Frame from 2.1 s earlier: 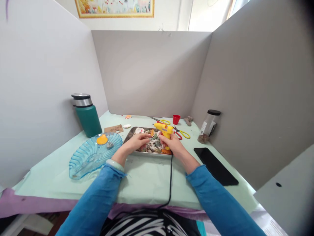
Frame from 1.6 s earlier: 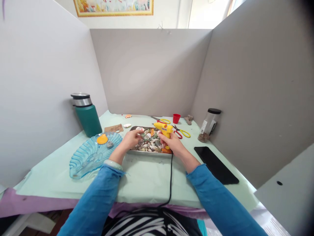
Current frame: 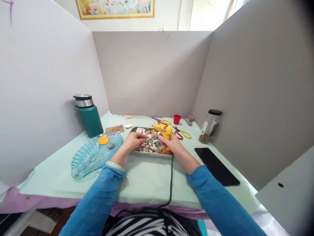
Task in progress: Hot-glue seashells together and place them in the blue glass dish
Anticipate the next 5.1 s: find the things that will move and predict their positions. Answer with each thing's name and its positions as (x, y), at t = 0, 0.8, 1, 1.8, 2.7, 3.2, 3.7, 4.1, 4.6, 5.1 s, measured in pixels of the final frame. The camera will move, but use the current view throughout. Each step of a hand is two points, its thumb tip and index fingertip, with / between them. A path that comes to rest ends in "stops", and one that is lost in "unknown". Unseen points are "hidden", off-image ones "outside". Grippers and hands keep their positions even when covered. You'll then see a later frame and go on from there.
yellow hot glue gun: (164, 130) (165, 130) (164, 130) (165, 130) (168, 129) (167, 129) (173, 126) (172, 127) (173, 127) (170, 127)
orange scallop shell: (167, 151) (167, 151) (167, 151) (167, 151) (167, 151) (167, 151) (167, 151) (168, 147) (160, 141) (155, 132)
left hand: (148, 141)/(148, 140) (154, 140)/(150, 141) (157, 141)/(155, 142) (153, 144)/(154, 144) (146, 142)/(149, 145) (151, 143)/(154, 144) (165, 151)/(168, 150) (170, 152)/(168, 152) (162, 143)/(161, 143) (161, 135)/(157, 134)
right hand: (157, 136)/(159, 137) (157, 138)/(159, 137) (157, 139)/(159, 136) (158, 138)/(160, 136) (160, 136)/(161, 134) (160, 136)/(161, 135) (166, 132)/(167, 130) (165, 133)/(166, 132) (165, 133)/(166, 132) (163, 133)/(163, 133)

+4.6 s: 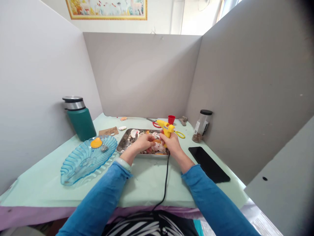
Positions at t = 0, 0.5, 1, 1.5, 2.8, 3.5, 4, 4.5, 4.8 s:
yellow hot glue gun: (166, 128) (164, 128) (163, 128) (163, 128) (169, 126) (168, 126) (163, 128) (158, 133) (159, 133)
orange scallop shell: (154, 142) (148, 134) (149, 137) (151, 141) (155, 139) (154, 140) (148, 138) (143, 136) (143, 136)
left hand: (156, 144)/(156, 144) (155, 136)/(152, 136) (157, 138)/(153, 137) (157, 137)/(155, 137) (147, 146)/(148, 147) (156, 142)/(154, 139) (151, 133)/(148, 140) (146, 131)/(143, 136) (147, 132)/(143, 137)
right hand: (159, 133)/(160, 132) (157, 134)/(158, 134) (155, 136)/(157, 134) (156, 136)/(157, 133) (161, 133)/(163, 130) (159, 133)/(161, 131) (156, 133)/(158, 135) (154, 139)/(157, 142) (155, 140)/(157, 142)

